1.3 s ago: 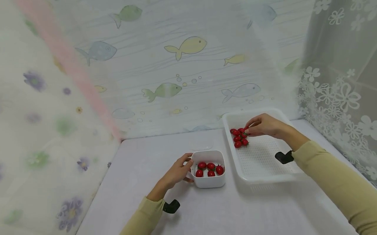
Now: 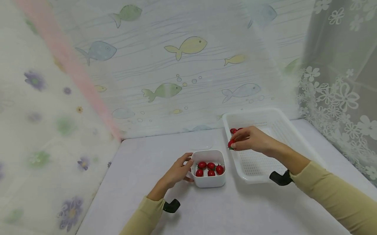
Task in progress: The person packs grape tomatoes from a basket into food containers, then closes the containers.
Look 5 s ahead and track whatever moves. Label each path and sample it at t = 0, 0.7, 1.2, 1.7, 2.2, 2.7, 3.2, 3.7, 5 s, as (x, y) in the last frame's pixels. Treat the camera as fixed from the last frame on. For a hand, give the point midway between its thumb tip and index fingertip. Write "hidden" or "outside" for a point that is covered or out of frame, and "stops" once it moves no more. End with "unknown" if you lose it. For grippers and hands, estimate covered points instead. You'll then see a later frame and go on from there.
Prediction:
red grape tomato: (232, 144) (215, 155) (208, 163) (206, 163) (205, 166) hidden hidden hidden (206, 171)
right hand: (230, 145) (213, 154) (203, 164) (199, 166) (200, 168) (201, 168) (198, 163) (201, 163) (254, 133)

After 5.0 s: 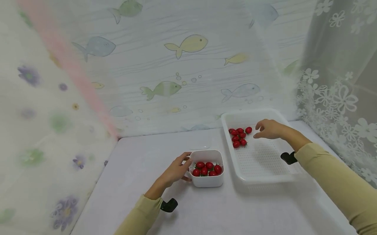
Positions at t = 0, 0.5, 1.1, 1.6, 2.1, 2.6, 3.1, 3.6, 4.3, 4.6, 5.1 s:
red grape tomato: (249, 131) (249, 131) (249, 131) (247, 131) (247, 131) (246, 127) (244, 125) (241, 126) (237, 130) (234, 131) (227, 139)
right hand: (253, 133) (255, 127) (251, 128) (247, 130) (246, 130) (244, 124) (242, 122) (239, 124) (234, 129) (231, 131) (225, 139)

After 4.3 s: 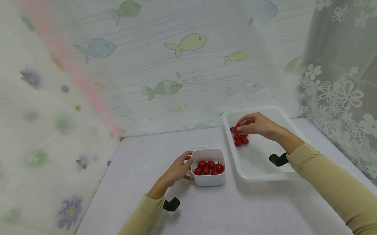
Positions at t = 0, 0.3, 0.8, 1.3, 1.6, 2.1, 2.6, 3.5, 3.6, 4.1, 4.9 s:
red grape tomato: (238, 128) (235, 130) (228, 138) (219, 150) (215, 154) (211, 160) (208, 161) (202, 165) (202, 165) (203, 170) (203, 170)
right hand: (236, 127) (232, 129) (226, 137) (216, 149) (213, 154) (207, 160) (200, 163) (197, 168) (197, 167) (203, 161) (223, 151)

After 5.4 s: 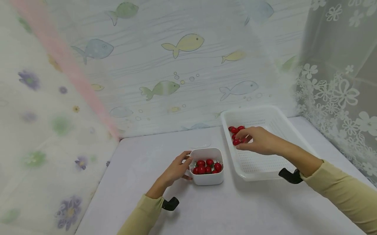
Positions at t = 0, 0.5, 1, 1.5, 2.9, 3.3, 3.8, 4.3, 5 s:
right hand: (234, 145) (245, 135) (250, 128) (249, 128) (241, 138) (240, 139) (241, 139) (240, 136) (241, 135)

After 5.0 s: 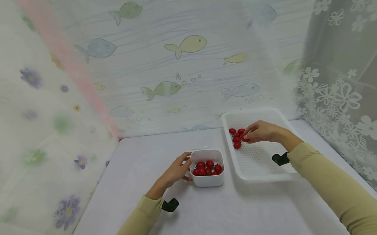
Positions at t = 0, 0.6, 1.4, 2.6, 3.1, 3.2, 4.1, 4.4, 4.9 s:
red grape tomato: (245, 138) (243, 139) (232, 146) (213, 156) (207, 160) (206, 160) (207, 164) stops
right hand: (243, 136) (241, 137) (231, 145) (210, 156) (203, 161) (202, 162) (205, 161) (210, 157) (226, 148)

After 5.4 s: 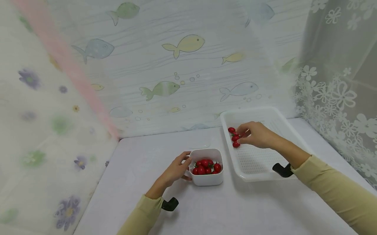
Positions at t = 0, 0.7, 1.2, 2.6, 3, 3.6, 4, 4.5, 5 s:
red grape tomato: (236, 144) (236, 144) (236, 144) (236, 146) (239, 145) (240, 141) (241, 140) (235, 142) (225, 149)
right hand: (235, 138) (244, 130) (245, 133) (232, 144) (234, 143) (236, 137) (237, 137) (232, 140) (222, 147)

